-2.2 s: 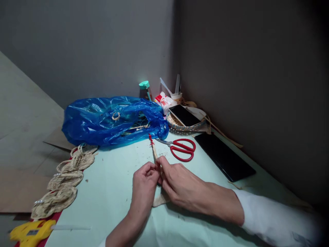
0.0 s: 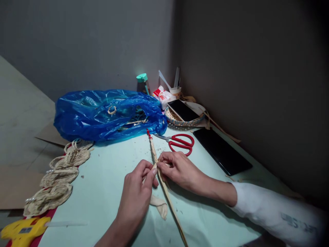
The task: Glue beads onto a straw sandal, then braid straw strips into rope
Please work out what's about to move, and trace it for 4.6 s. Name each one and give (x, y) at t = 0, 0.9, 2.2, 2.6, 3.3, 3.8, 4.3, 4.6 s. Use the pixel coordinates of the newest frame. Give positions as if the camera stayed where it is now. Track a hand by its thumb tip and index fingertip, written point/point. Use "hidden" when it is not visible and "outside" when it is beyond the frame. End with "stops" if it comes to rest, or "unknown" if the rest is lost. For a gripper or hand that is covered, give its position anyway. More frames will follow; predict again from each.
braided straw rope: (156, 162) (160, 161) (154, 162) (155, 165) stops
left hand: (157, 169)/(156, 175) (185, 214)/(192, 221) (160, 167)/(157, 175) (160, 171)/(156, 176) (158, 170)/(155, 177) (163, 176)/(160, 175) (157, 171)/(155, 180) (162, 184)/(166, 189)
right hand: (160, 164)/(164, 173) (158, 161)/(161, 170) (167, 178)/(164, 176) (158, 178)/(161, 181) (153, 180)/(160, 182) (157, 172)/(167, 184) (159, 170)/(165, 182) (157, 170)/(165, 183)

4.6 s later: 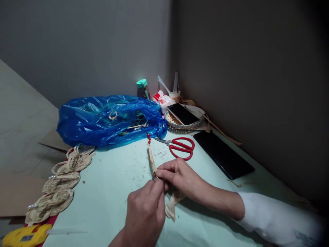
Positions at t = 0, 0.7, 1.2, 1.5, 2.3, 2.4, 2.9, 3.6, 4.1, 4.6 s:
braided straw rope: (155, 172) (153, 167) (152, 172) (155, 171) (135, 165) (136, 162) (144, 143) (150, 148) (151, 152) (150, 148)
left hand: (163, 188)/(167, 194) (159, 170)/(162, 173) (155, 170)/(153, 187) (161, 174)/(162, 182) (137, 160)/(140, 166) (137, 158)/(140, 163) (145, 143)/(149, 140) (146, 144)/(151, 142) stops
right hand: (157, 174)/(165, 188) (157, 170)/(156, 173) (170, 180)/(168, 181) (161, 198)/(159, 197) (152, 143)/(148, 138) (148, 145)/(148, 143) (160, 137)/(160, 141) (148, 141)/(149, 141) (150, 135)/(146, 136) unknown

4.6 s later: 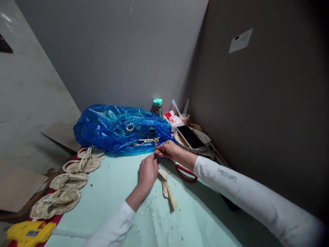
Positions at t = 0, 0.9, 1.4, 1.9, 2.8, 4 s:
braided straw rope: (158, 163) (161, 168) (162, 170) (161, 170) (158, 168) (158, 173)
left hand: (155, 160)/(158, 157) (156, 161)/(162, 164) (156, 163)/(162, 167) (156, 163)/(162, 166) (159, 162)/(157, 169) (161, 166)/(160, 169)

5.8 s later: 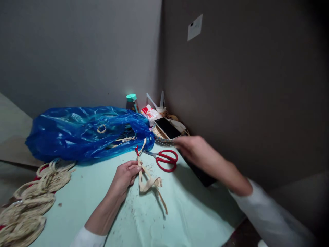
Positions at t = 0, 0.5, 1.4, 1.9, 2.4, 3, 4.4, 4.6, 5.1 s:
loose straw strip: (193, 138) (188, 131) (147, 205) (152, 207) (133, 208) (120, 214) hidden hidden hidden
left hand: (145, 166)/(142, 165) (143, 167)/(142, 165) (144, 166)/(143, 164) (145, 166)/(142, 164) (143, 167)/(140, 165) (141, 165)/(140, 169) (138, 169)/(139, 174) (140, 170)/(142, 175) (144, 177)/(146, 173)
right hand: (180, 150)/(176, 153) (191, 137)/(192, 141) (140, 176)/(147, 179) (146, 162)/(148, 162) (141, 166)/(144, 174) (143, 166)/(149, 174) stops

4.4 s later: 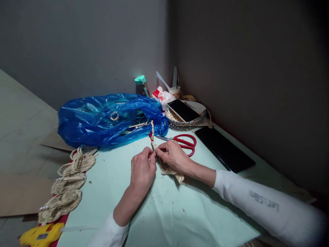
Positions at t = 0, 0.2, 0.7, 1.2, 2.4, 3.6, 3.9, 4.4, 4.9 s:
braided straw rope: (154, 147) (154, 146) (154, 147) (156, 146) (155, 151) (155, 152) (154, 151) (154, 152) (156, 154)
left hand: (153, 154)/(155, 159) (155, 155)/(157, 160) (159, 162)/(162, 157) (156, 151)/(158, 148) (160, 154)/(157, 162) (158, 157)/(157, 152) (154, 156)/(157, 160) (158, 157)/(160, 162) (161, 158)/(162, 164)
right hand: (158, 151)/(164, 159) (159, 151)/(165, 159) (158, 151)/(164, 159) (159, 150)/(160, 157) (169, 157)/(167, 159) (158, 153)/(160, 160) (159, 155)/(161, 161) stops

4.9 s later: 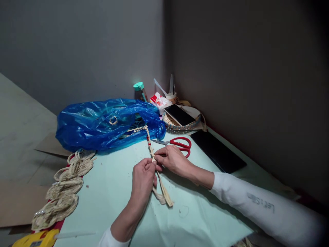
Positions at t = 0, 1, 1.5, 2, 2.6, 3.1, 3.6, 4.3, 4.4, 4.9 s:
left hand: (158, 160)/(158, 167) (161, 166)/(165, 167) (169, 173)/(166, 183) (168, 188)/(169, 200) (159, 156)/(159, 157) (158, 159)/(157, 159) (155, 162)/(155, 171) (156, 162)/(153, 168) (155, 162)/(152, 167) (156, 164)/(156, 169)
right hand: (158, 157)/(163, 166) (157, 157)/(160, 166) (161, 160)/(160, 167) (159, 157)/(164, 163) (156, 158)/(159, 165) (163, 163)/(162, 168) (164, 165)/(164, 168) (162, 175)/(159, 173) (156, 169)/(160, 173) (156, 163)/(160, 170)

